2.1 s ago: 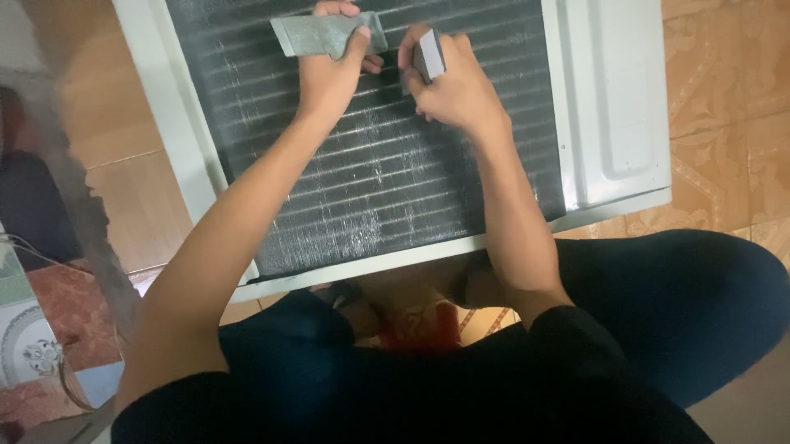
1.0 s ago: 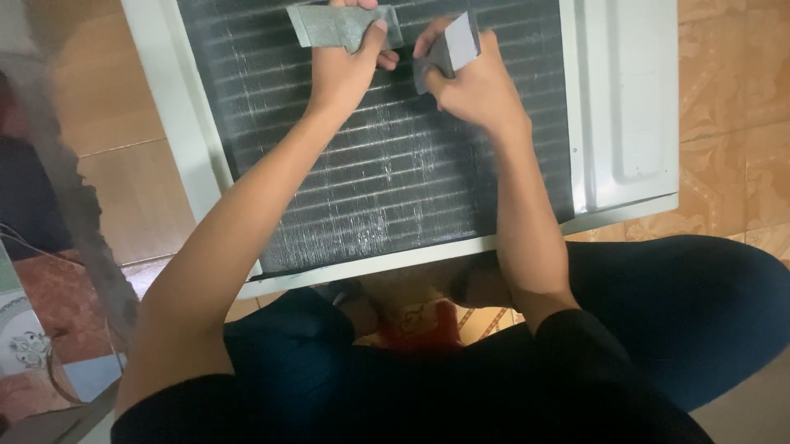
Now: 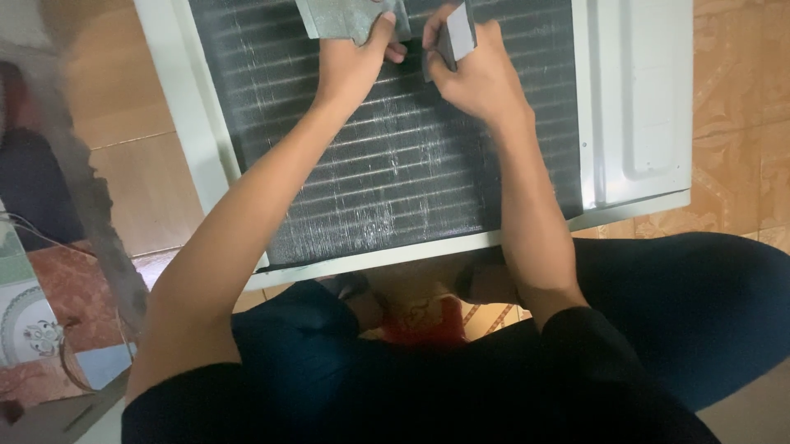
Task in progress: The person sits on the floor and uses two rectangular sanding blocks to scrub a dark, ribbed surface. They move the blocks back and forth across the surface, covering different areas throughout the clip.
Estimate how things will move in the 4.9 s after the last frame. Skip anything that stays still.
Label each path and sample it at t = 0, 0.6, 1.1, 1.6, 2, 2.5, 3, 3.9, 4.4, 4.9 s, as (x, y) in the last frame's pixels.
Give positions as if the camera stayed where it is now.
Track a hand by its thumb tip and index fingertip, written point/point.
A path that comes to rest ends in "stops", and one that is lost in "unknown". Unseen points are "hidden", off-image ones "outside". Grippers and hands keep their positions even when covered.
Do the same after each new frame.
greenish-gray metal scraper plate: (351, 17) (351, 17) (351, 26) (353, 24) (371, 33) stops
dark gray scraper plate with white end: (452, 39) (466, 30) (502, 14) (498, 8) outside outside outside outside hidden hidden
left hand: (387, 20)/(389, 16) (387, 17)/(389, 16) (388, 29)/(382, 5) (391, 31)/(387, 8) (404, 39)/(402, 11) (400, 38)/(398, 13) stops
right hand: (436, 58)/(425, 40) (447, 48)/(439, 29) (488, 11)/outside (474, 16)/outside outside outside outside outside outside outside

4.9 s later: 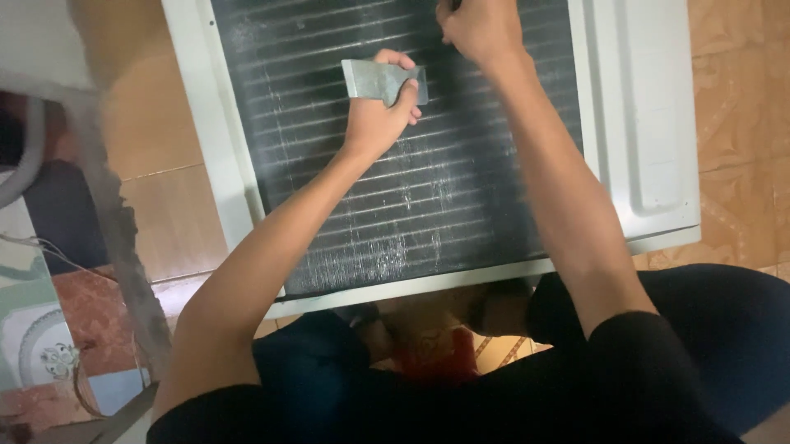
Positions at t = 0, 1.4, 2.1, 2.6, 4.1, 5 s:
greenish-gray metal scraper plate: (383, 81) (360, 109) (357, 108) stops
dark gray scraper plate with white end: hidden (490, 4) outside outside (475, 15) (475, 16)
left hand: (410, 86)/(410, 64) (390, 110)/(381, 83) (387, 110)/(380, 86) stops
right hand: (448, 7)/(450, 18) outside/(485, 0) (469, 1)/outside (466, 1)/outside (458, 4)/(461, 6) (464, 0)/(464, 4)

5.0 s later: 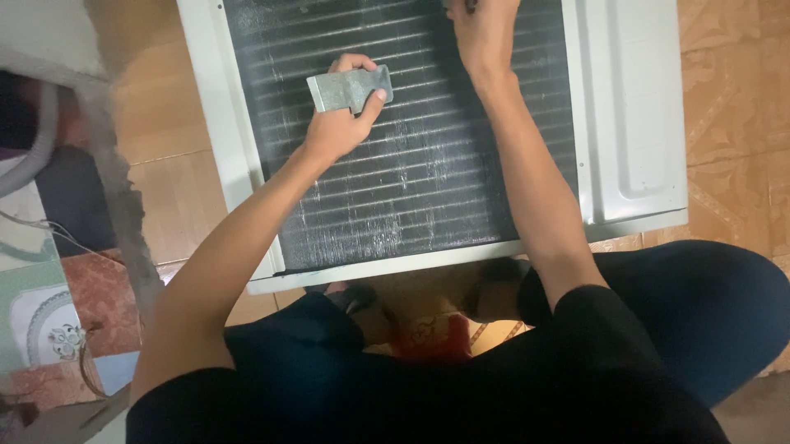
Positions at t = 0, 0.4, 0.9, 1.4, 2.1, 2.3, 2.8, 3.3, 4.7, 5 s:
greenish-gray metal scraper plate: (349, 89) (350, 90) (349, 88) (306, 54) (375, 131) (387, 178) (371, 205) (367, 214) (383, 202) (386, 204)
dark gray scraper plate with white end: (464, 5) (459, 7) (460, 5) outside (484, 163) (494, 195) (472, 203) (457, 202) (460, 201) (482, 203)
left hand: (377, 92)/(371, 67) (378, 94)/(372, 69) (377, 92)/(372, 67) (328, 66)/(328, 35) (377, 129)/(396, 109) (395, 180)/(407, 167) (383, 205)/(391, 185) (375, 214)/(383, 195) (394, 213)/(396, 189) (402, 213)/(397, 193)
right hand: outside outside outside outside/(466, 9) (467, 168)/(470, 144) (478, 203)/(479, 182) (458, 211)/(458, 187) (453, 202)/(448, 183) (467, 195)/(456, 183) (488, 198)/(477, 180)

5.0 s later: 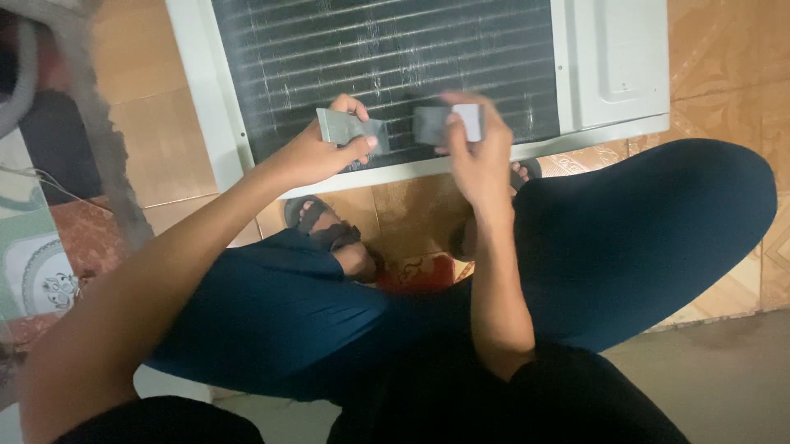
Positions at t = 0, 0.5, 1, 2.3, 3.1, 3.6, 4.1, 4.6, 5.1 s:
dark gray scraper plate with white end: (448, 125) (505, 128) (480, 131) (467, 137) (456, 121) (445, 119) (439, 120) (438, 120) (422, 127)
left hand: (368, 139)/(365, 120) (353, 123)/(360, 126) (348, 129)/(367, 124) (376, 135)/(393, 112) (371, 138)/(392, 117) (379, 140)/(392, 116) (393, 144)/(390, 120) (393, 143)/(389, 121) (385, 129)/(384, 113)
right hand: (453, 118)/(443, 101) (500, 123)/(493, 92) (481, 123)/(474, 98) (465, 125)/(458, 115) (449, 125)/(445, 100) (442, 118)/(443, 101) (433, 112)/(436, 122) (432, 109)/(434, 132) (420, 134)/(414, 111)

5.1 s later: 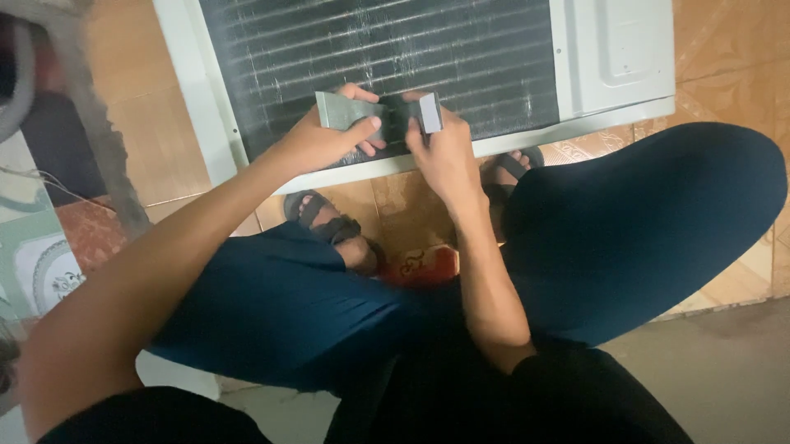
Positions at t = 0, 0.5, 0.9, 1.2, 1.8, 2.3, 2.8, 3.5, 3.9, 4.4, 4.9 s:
greenish-gray metal scraper plate: (348, 113) (346, 107) (344, 96) (305, 66) (225, 29) (246, 86) (224, 86) (255, 96) (252, 93) (262, 95) (273, 96)
dark gray scraper plate with white end: (416, 116) (415, 108) (426, 114) (426, 96) (427, 86) (427, 79) (409, 122) (407, 128) (406, 124) stops
left hand: (378, 119)/(377, 102) (375, 115)/(377, 97) (357, 80)/(369, 80) (315, 57)/(333, 49) (241, 48)/(230, 20) (250, 84)/(258, 89) (227, 75)/(239, 93) (259, 83)/(278, 91) (254, 80)/(274, 87) (263, 87)/(283, 88) (279, 101)/(283, 127)
right hand: (414, 123)/(407, 99) (398, 117)/(406, 100) (421, 104)/(413, 89) (420, 76)/(414, 78) (373, 36)/(357, 26) (435, 93)/(406, 93) (426, 102)/(403, 120) (407, 126)/(406, 121) (413, 118)/(400, 115) stops

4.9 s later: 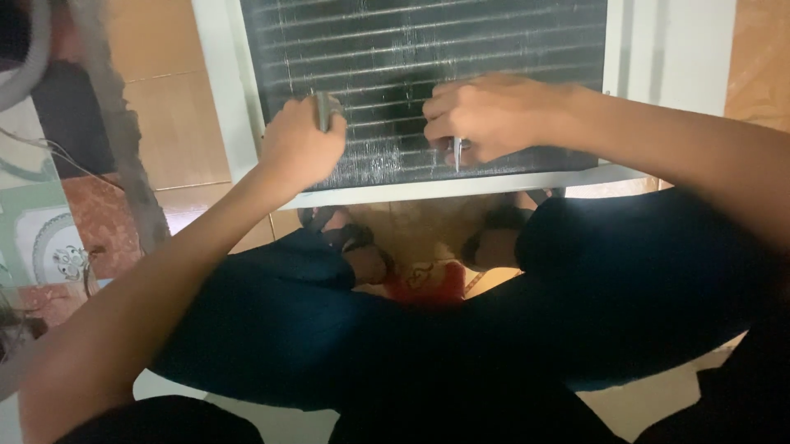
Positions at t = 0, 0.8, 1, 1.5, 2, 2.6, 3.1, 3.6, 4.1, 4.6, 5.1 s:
greenish-gray metal scraper plate: (326, 111) (329, 126) (332, 130) (328, 145) (316, 135) (331, 108) (331, 108) (324, 103) (310, 92) (309, 87) (313, 91)
dark gray scraper plate with white end: (457, 152) (455, 148) (457, 147) (457, 144) (475, 85) (507, 60) (506, 67) (515, 72) (508, 37) (503, 49) (481, 76)
left hand: (332, 118)/(332, 143) (334, 137)/(335, 164) (336, 139)/(335, 168) (334, 158)/(344, 174) (325, 141)/(345, 155) (340, 109)/(350, 91) (341, 104)/(351, 88) (332, 99)/(337, 75) (318, 70)/(321, 71) (308, 66)/(319, 66) (311, 77)/(320, 75)
right hand: (464, 154)/(455, 144) (466, 150)/(451, 139) (463, 151)/(454, 142) (465, 148)/(459, 146) (470, 114)/(444, 95) (506, 92)/(475, 62) (499, 97)/(479, 66) (493, 118)/(493, 97) (495, 27)/(480, 17) (489, 73)/(493, 51) (502, 75)/(469, 54)

